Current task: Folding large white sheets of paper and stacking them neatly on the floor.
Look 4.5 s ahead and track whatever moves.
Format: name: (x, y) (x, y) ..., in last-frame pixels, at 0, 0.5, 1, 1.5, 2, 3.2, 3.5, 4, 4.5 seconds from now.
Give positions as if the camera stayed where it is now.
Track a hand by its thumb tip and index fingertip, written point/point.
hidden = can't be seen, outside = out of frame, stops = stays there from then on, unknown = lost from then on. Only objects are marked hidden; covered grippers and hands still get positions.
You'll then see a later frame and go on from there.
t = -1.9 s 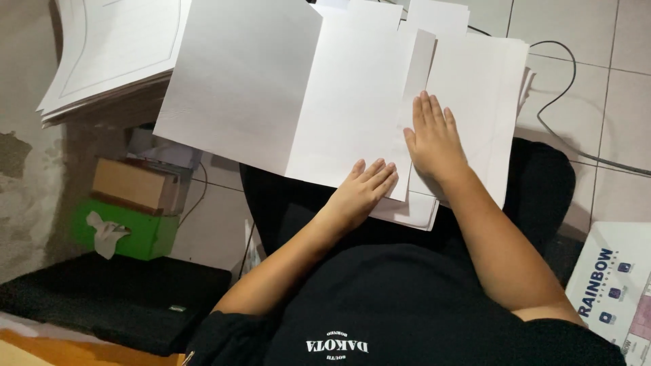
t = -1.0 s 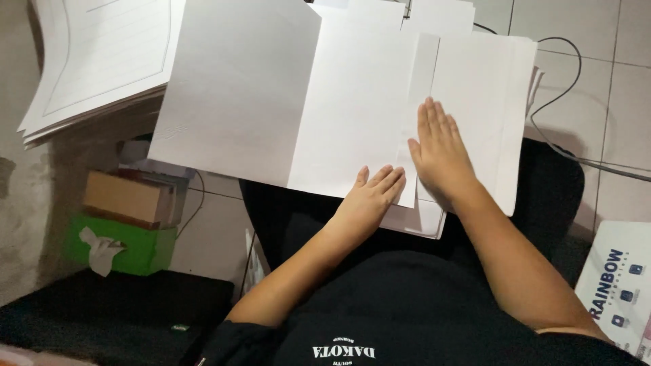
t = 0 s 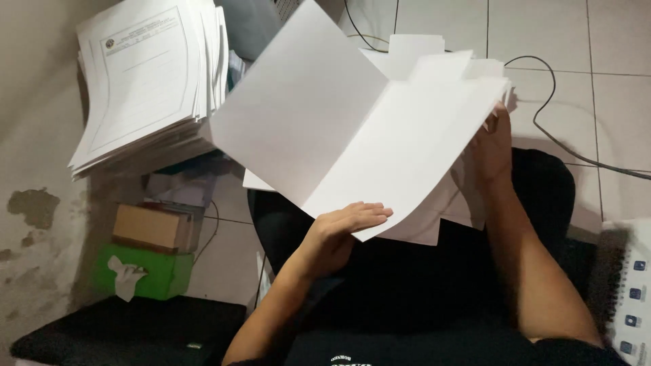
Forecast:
white paper folder with round crest and lined cover: (351, 137) (392, 127) (398, 142) (384, 145) (379, 143) (381, 145) (383, 149) (375, 146) (384, 170)
left hand: (354, 223)/(389, 217) (301, 116)/(289, 103) (368, 134)/(356, 112) (354, 125)/(343, 102) (350, 123)/(330, 99) (356, 186)/(346, 158) (327, 149)/(311, 127) (339, 91)/(326, 69) (366, 203)/(353, 174)
right hand: (496, 109)/(484, 102) (459, 130)/(484, 99) (396, 153)/(403, 128) (362, 126)/(375, 98) (447, 161)/(460, 129) (421, 177)/(443, 148) (426, 142)/(447, 115) (391, 80)/(400, 53) (428, 196)/(450, 170)

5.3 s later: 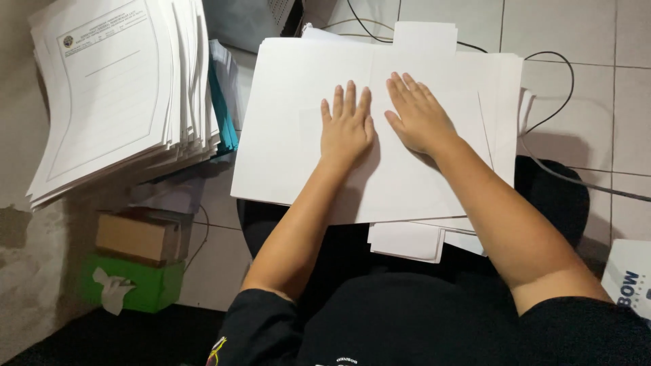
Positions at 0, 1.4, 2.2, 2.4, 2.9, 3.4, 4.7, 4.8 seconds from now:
white paper folder with round crest and lined cover: (395, 158) (401, 169) (382, 168) (345, 117) (305, 121) (98, 126) (106, 103) (106, 103)
white paper folder with rounded border print: (356, 76) (356, 76) (356, 76) (356, 76) (356, 76) (356, 76) (377, 126) (379, 126)
left hand: (367, 118)/(366, 89) (345, 152)/(336, 125) (261, 222)/(284, 208) (276, 233)/(283, 242) (297, 237)/(321, 252) (92, 159)/(102, 155) (383, 201)/(386, 195) (378, 206)/(383, 198)
right hand: (386, 114)/(391, 83) (448, 152)/(466, 122) (508, 138)/(485, 122) (416, 187)/(417, 140) (376, 176)/(373, 151) (396, 211)/(390, 200) (519, 215)/(546, 184) (524, 217)/(559, 185)

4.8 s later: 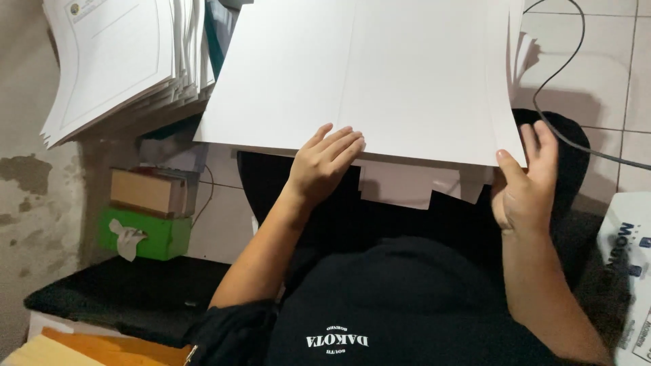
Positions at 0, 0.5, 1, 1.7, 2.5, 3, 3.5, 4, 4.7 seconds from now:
white paper folder with rounded border print: (361, 71) (330, 83) (322, 85) (318, 86) (337, 79) (410, 81) (362, 99) (365, 99) (357, 98)
left hand: (358, 149)/(362, 140) (420, 128)/(429, 101) (428, 108)/(425, 65) (432, 98)/(431, 60) (435, 82)/(438, 75) (347, 75)/(347, 72) (312, 115)/(286, 77) (376, 57)/(356, 23) (366, 51)/(353, 28)
right hand: (503, 159)/(539, 125) (436, 158)/(446, 122) (433, 78)/(440, 42) (435, 158)/(444, 122) (465, 125)/(468, 115) (377, 153)/(367, 139) (402, 152)/(415, 120) (406, 131)/(422, 92) (403, 135)/(412, 96)

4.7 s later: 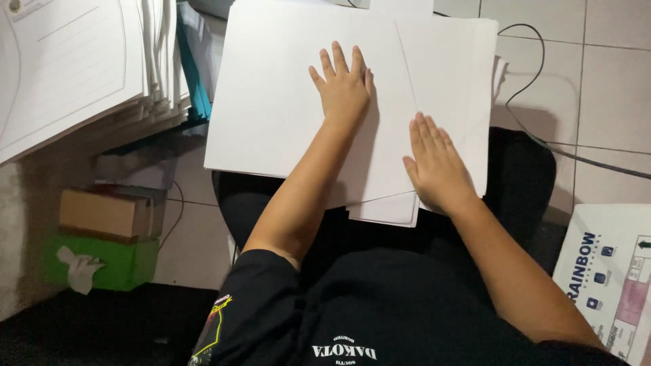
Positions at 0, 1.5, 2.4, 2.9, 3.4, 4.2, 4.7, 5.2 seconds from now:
white paper folder with rounded border print: (354, 117) (361, 107) (84, 65) (86, 53) stops
white paper folder with rounded border print: (259, 91) (259, 91) (259, 91) (259, 91) (394, 98) (376, 89) (373, 81) (370, 73)
left hand: (368, 72)/(355, 49) (355, 190)/(371, 164) (89, 104)/(34, 113) (395, 176)/(395, 146) (406, 182)/(400, 148) (455, 106)/(457, 69) (457, 92)/(463, 60) (446, 93)/(454, 63)
right hand: (407, 159)/(416, 121) (429, 131)/(430, 121) (367, 161)/(366, 143) (445, 156)/(462, 136) (457, 170)/(477, 141) (463, 106)/(468, 78) (469, 123)/(479, 90) (461, 78)/(472, 48)

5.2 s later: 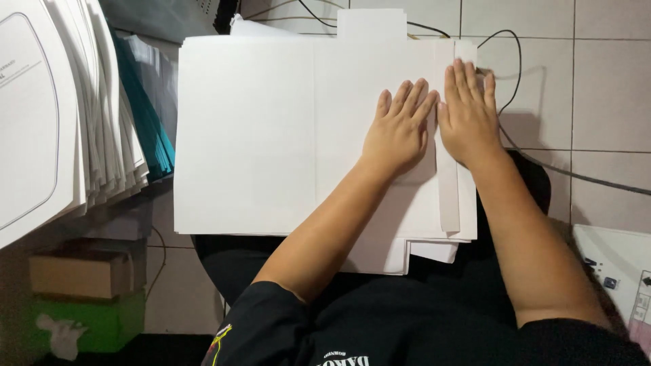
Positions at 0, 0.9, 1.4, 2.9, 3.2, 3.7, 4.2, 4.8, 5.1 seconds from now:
white paper folder with rounded border print: (317, 137) (325, 221) outside (325, 175) (312, 172) (322, 164) (320, 176) (340, 151) (343, 144)
left hand: (425, 124)/(431, 89) (437, 118)/(426, 98) (334, 172)/(327, 128) (352, 94)/(343, 59) (344, 82)/(334, 47) (340, 86)/(327, 54) (347, 108)/(338, 75) (382, 54)/(370, 23) (383, 42)/(363, 12)
right hand: (441, 105)/(452, 68) (452, 209)/(468, 176) (465, 350)/(449, 239) (373, 105)/(375, 65) (386, 206)/(390, 164) (360, 83)/(364, 42) (376, 211)/(386, 172) (375, 213)/(390, 174) (379, 213)/(393, 171)

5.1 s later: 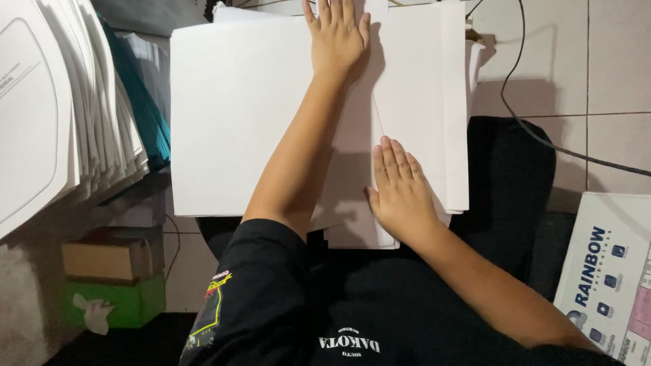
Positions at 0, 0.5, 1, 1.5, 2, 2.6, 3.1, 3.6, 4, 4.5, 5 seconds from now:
white paper folder with rounded border print: (325, 122) (307, 136) (309, 148) (134, 202) (2, 161) (19, 123) stops
white paper folder sheet with narrow flap: (229, 117) (229, 117) (229, 117) (229, 117) (229, 117) (316, 108) (300, 111) (310, 118) (302, 109) (300, 112) (295, 117)
left hand: (366, 15)/outside (268, 126)/(241, 97) (299, 231)/(296, 205) (204, 279)/(193, 258) (184, 271)/(179, 253) (226, 183)/(179, 180) (169, 193)/(156, 196) (184, 199)/(164, 190) (409, 132)/(414, 105) (410, 110)/(409, 70) (404, 100)/(409, 65)
right hand: (368, 190)/(379, 147) (363, 180)/(379, 139) (346, 88)/(365, 56) (231, 243)/(252, 170) (83, 121)/(75, 100) (426, 172)/(465, 146) (446, 170)/(451, 143) (450, 169)/(449, 168) (422, 176)/(425, 166) (421, 105)/(418, 72) (420, 127)/(422, 89)

